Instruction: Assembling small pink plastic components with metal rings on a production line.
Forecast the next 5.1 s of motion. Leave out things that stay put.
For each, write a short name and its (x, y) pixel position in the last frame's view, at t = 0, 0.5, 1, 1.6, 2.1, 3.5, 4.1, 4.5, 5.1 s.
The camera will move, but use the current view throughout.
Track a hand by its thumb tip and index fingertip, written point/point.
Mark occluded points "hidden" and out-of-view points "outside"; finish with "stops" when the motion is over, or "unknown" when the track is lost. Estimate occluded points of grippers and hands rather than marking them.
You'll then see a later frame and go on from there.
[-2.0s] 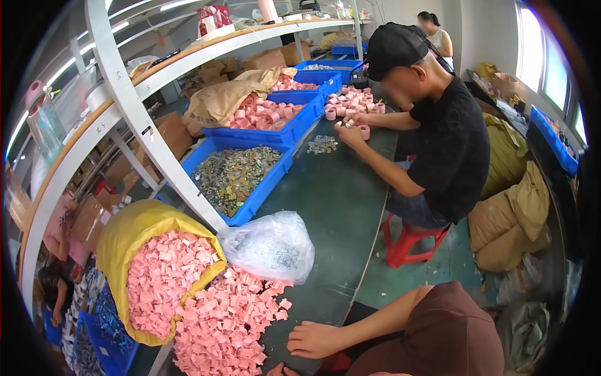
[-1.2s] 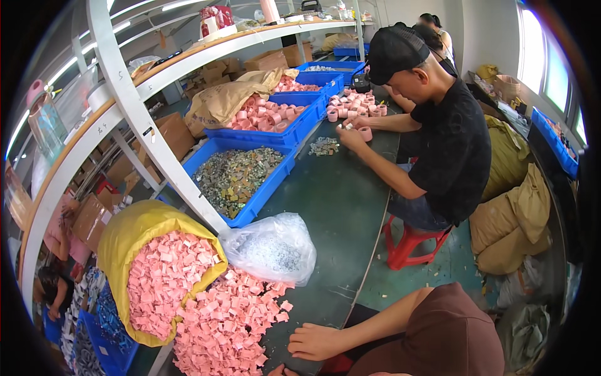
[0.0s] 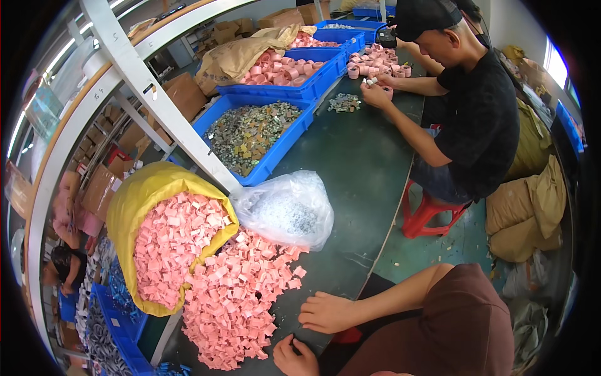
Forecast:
round pink plastic housing with wired circuit board: (387, 92) (387, 92) (387, 92) (387, 92) (387, 92) (387, 92) (387, 92) (387, 92) (347, 199)

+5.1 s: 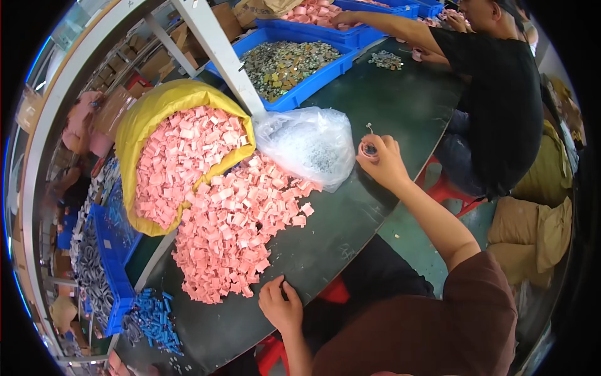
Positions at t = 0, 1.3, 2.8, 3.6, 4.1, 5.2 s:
round pink plastic housing with wired circuit board: (369, 150) (303, 282) (297, 293) (290, 291) stops
small pink plastic cover: hidden (303, 210) (308, 202) (295, 272) (288, 282) (292, 283)
left hand: (285, 285)/(280, 278) (313, 280)/(298, 267) (295, 283)/(294, 279) (287, 283)/(285, 276) (289, 285)/(283, 271) (301, 283)/(290, 275)
right hand: (361, 162)/(366, 141) (323, 269)/(318, 267) (312, 205)/(311, 195) (307, 273)/(294, 260) (299, 286)/(291, 276) (323, 162)/(323, 160)

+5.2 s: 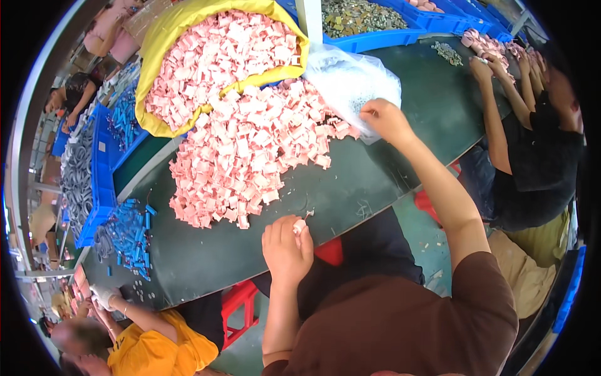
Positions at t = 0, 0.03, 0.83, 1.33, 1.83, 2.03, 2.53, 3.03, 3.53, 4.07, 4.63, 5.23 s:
round pink plastic housing with wired circuit board: (300, 232) (300, 231) (327, 239) (334, 233) (277, 261) (282, 262) (286, 257) (286, 264) (284, 268) (207, 324) (114, 291) (114, 291)
left hand: (306, 229)/(297, 217) (306, 228)/(297, 216) (300, 230)/(293, 220) (303, 227)/(297, 217) (324, 220)/(314, 213) (326, 218)/(315, 211) (328, 212)/(314, 203) (328, 214)/(317, 214) (325, 219)/(316, 218) (272, 250)/(263, 247) (241, 244)/(234, 240) (240, 248)/(237, 245)
right hand: (364, 115)/(364, 113) (363, 115)/(363, 113) (349, 124)/(349, 124) (332, 170)/(333, 168) (333, 210)/(327, 208) (333, 210)/(327, 206) (327, 200)/(329, 199) (329, 197)/(326, 196) (326, 199)/(328, 199) (319, 202)/(321, 203) (342, 204)/(344, 202) (333, 213)/(332, 209)

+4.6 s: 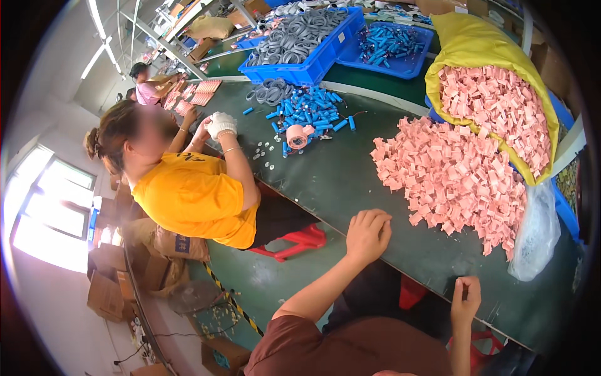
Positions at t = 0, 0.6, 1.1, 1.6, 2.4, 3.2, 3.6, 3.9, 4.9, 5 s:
round pink plastic housing with wired circuit board: hidden hidden hidden hidden hidden hidden hidden (559, 296) (559, 296) (524, 290)
left hand: (388, 225)/(388, 218) (384, 226)/(387, 223) (384, 226)/(386, 223) (385, 226)/(387, 223) (385, 226)/(386, 224) (382, 224)/(384, 223) (382, 224)/(383, 223) (382, 224)/(383, 223) (368, 216)/(370, 215) (367, 218)/(368, 218)
right hand: (460, 282)/(461, 283) (449, 281)/(454, 278) (449, 281)/(453, 278) (449, 280)/(454, 278) (449, 280)/(453, 278) (444, 280)/(449, 279) (443, 280)/(448, 276) (444, 279)/(449, 275) (498, 286)/(514, 285) (509, 290)/(528, 286)

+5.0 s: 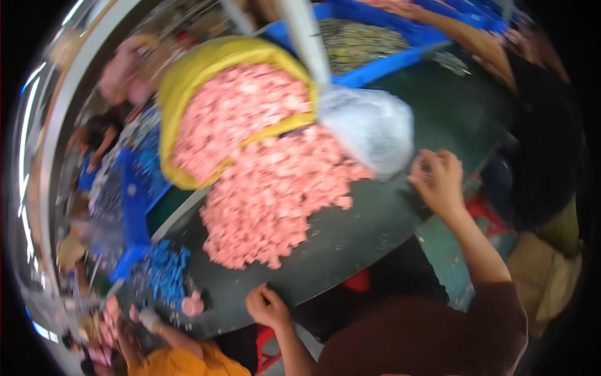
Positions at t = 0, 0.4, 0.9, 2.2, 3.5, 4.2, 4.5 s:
round pink plastic housing with wired circuit board: (424, 168) (389, 237) (330, 271) (329, 271) (342, 283) (341, 274) (330, 265)
small pink plastic cover: hidden hidden hidden (351, 201) (352, 253) (355, 241) (344, 250)
left hand: (264, 288)/(266, 286) (333, 265)/(330, 256) (352, 262)/(338, 244) (335, 263)/(332, 254) (343, 266)/(350, 258) (339, 256)/(343, 249) (329, 253)/(326, 246)
right hand: (416, 181)/(427, 156) (395, 237)/(393, 213) (373, 235)/(358, 217) (344, 256)/(343, 254) (352, 253)/(343, 244) (362, 247)/(350, 236) (351, 258)/(342, 242)

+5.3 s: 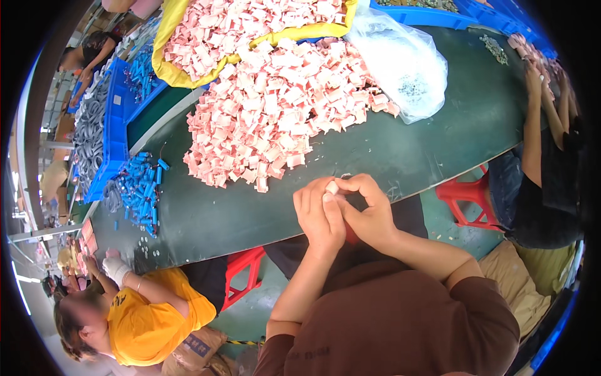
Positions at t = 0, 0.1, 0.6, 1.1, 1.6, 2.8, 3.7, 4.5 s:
round pink plastic housing with wired circuit board: (335, 197) (335, 196) (327, 206) (323, 209) (333, 211) (341, 202) (196, 212) hidden
small pink plastic cover: (332, 188) (332, 188) (327, 199) (326, 202) hidden hidden hidden hidden
left hand: (331, 196)/(329, 179) (333, 198)/(329, 181) (333, 203)/(328, 189) (332, 206)/(328, 193) (340, 206)/(334, 194) (348, 199)/(338, 185) (216, 223)/(206, 216) (271, 207)/(270, 201)
right hand: (336, 201)/(338, 186) (336, 203)/(337, 188) (404, 89)/(405, 87) (402, 92)/(400, 88) (344, 205)/(337, 200) (348, 190)/(346, 186) (347, 186)/(350, 186) (320, 204)/(324, 200)

